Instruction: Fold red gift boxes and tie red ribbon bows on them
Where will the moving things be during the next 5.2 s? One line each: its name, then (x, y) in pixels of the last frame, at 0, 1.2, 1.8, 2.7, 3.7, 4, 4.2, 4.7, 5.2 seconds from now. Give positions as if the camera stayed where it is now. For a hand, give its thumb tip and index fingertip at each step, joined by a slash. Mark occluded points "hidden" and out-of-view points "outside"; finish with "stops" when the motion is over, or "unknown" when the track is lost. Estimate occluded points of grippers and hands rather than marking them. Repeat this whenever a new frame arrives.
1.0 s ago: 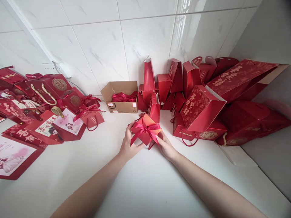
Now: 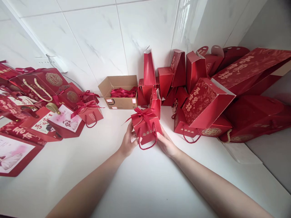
small red gift box with ribbon bow: (147, 127) (143, 124) (143, 124) (135, 121) (135, 118) (140, 121) (142, 122) (145, 126) (145, 125)
left hand: (142, 137)/(138, 121) (133, 127)/(139, 120) (134, 127)/(139, 122) (122, 122)/(134, 120) (124, 122)/(135, 122) (144, 135)/(135, 121) (145, 138)/(132, 122) (148, 142)/(133, 121) (148, 142)/(136, 124)

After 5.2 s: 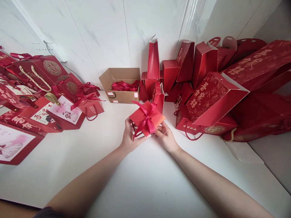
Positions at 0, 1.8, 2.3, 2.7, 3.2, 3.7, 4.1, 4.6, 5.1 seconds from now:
small red gift box with ribbon bow: (147, 119) (73, 86) (73, 91) stops
red floral box with gold lettering: (216, 99) (216, 99) (216, 99) (216, 99) (216, 99) (210, 100) (187, 124) (206, 94) (233, 98)
left hand: (149, 137)/(138, 119) (89, 95)/(60, 91) (97, 101)/(63, 98) (137, 122)/(135, 113) stops
right hand: (154, 129)/(155, 125) (152, 131)/(151, 129) (152, 130)/(150, 130) (151, 131)/(149, 131) (215, 85)/(203, 80) (221, 92)/(233, 82) (205, 110)/(197, 86) (247, 87)/(247, 67) (281, 81)/(278, 68)

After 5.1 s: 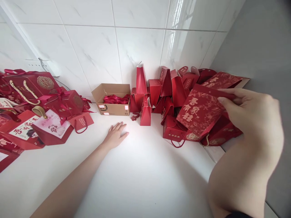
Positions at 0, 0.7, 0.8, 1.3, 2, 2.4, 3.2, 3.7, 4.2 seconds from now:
red floral box with gold lettering: (201, 111) (157, 126) (159, 122) (154, 114) stops
plain red box with window: (178, 88) (178, 88) (178, 88) (176, 86) (186, 89) (164, 115) (134, 150) (142, 147) (144, 147)
right hand: (222, 100)/(220, 91) (166, 107)/(161, 106) (166, 106)/(162, 104) (167, 96)/(180, 84) (202, 88)/(202, 87) (182, 93)/(181, 96) (138, 141)/(126, 144) (148, 135)/(145, 127) (149, 128)/(157, 134)

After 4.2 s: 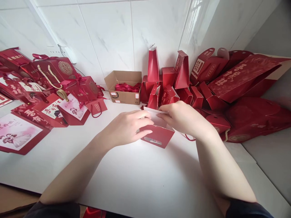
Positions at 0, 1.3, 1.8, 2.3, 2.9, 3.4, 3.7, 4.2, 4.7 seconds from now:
plain red box with window: (158, 130) hidden hidden (138, 144) (146, 127) stops
red leather strap handle: hidden (143, 107) (141, 113) (160, 120) (147, 146) (145, 126) (147, 120) (148, 118) (138, 140)
right hand: (162, 115)/(171, 121) (132, 113)/(134, 106) (139, 123)/(136, 122) (170, 117)/(166, 114) (171, 130)/(163, 131) (152, 122)/(156, 119) (152, 120)/(153, 120) (156, 118)/(154, 121) (151, 123)/(149, 120)

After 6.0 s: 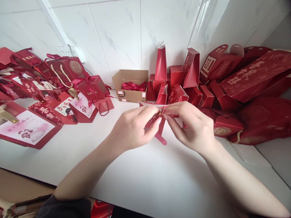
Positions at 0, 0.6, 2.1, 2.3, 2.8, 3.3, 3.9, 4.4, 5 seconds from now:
red leather strap handle: (159, 133) (165, 125) (159, 130) (152, 129) (154, 130) (151, 127) (141, 131) (131, 122) (123, 137)
left hand: (157, 120)/(158, 120) (155, 117)/(160, 116) (159, 121)/(163, 115) (155, 115)/(156, 119) (155, 115)/(163, 112) (159, 113)/(158, 103) (152, 115)/(154, 115) (142, 108)/(144, 108) (148, 112)/(146, 119)
right hand: (169, 117)/(164, 117) (170, 117)/(165, 119) (165, 117)/(165, 119) (163, 117)/(161, 115) (162, 119)/(160, 120) (164, 113)/(159, 109) (175, 104)/(171, 101) (169, 107)/(168, 107) (166, 117)/(166, 111)

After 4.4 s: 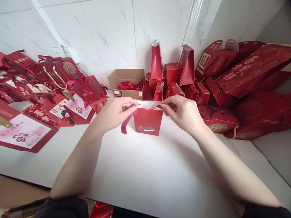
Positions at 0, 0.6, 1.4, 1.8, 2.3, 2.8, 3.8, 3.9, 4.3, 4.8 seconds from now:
plain red box with window: (148, 119) (149, 120) (149, 127) (148, 127) (152, 119) (147, 122) (147, 124) (148, 125) (148, 130) (147, 132)
red leather strap handle: (126, 122) (118, 138) (103, 157) (102, 158) (104, 148) (109, 131) (116, 137) (117, 134) (116, 130) (112, 135)
left hand: (136, 108)/(138, 108) (142, 112)/(141, 118) (140, 136)/(142, 133) (140, 133)/(138, 135) (135, 128)/(133, 122) (140, 120)/(136, 116) (146, 109)/(141, 113) (148, 108)/(143, 115) (147, 110)/(148, 110) (148, 123)/(152, 115)
right hand: (164, 106)/(163, 106) (161, 116)/(161, 110) (165, 124)/(170, 127) (162, 121)/(164, 123) (169, 104)/(168, 107) (162, 113)/(159, 111) (161, 116)/(163, 119) (160, 118)/(161, 120) (148, 126)/(147, 124) (156, 116)/(153, 112)

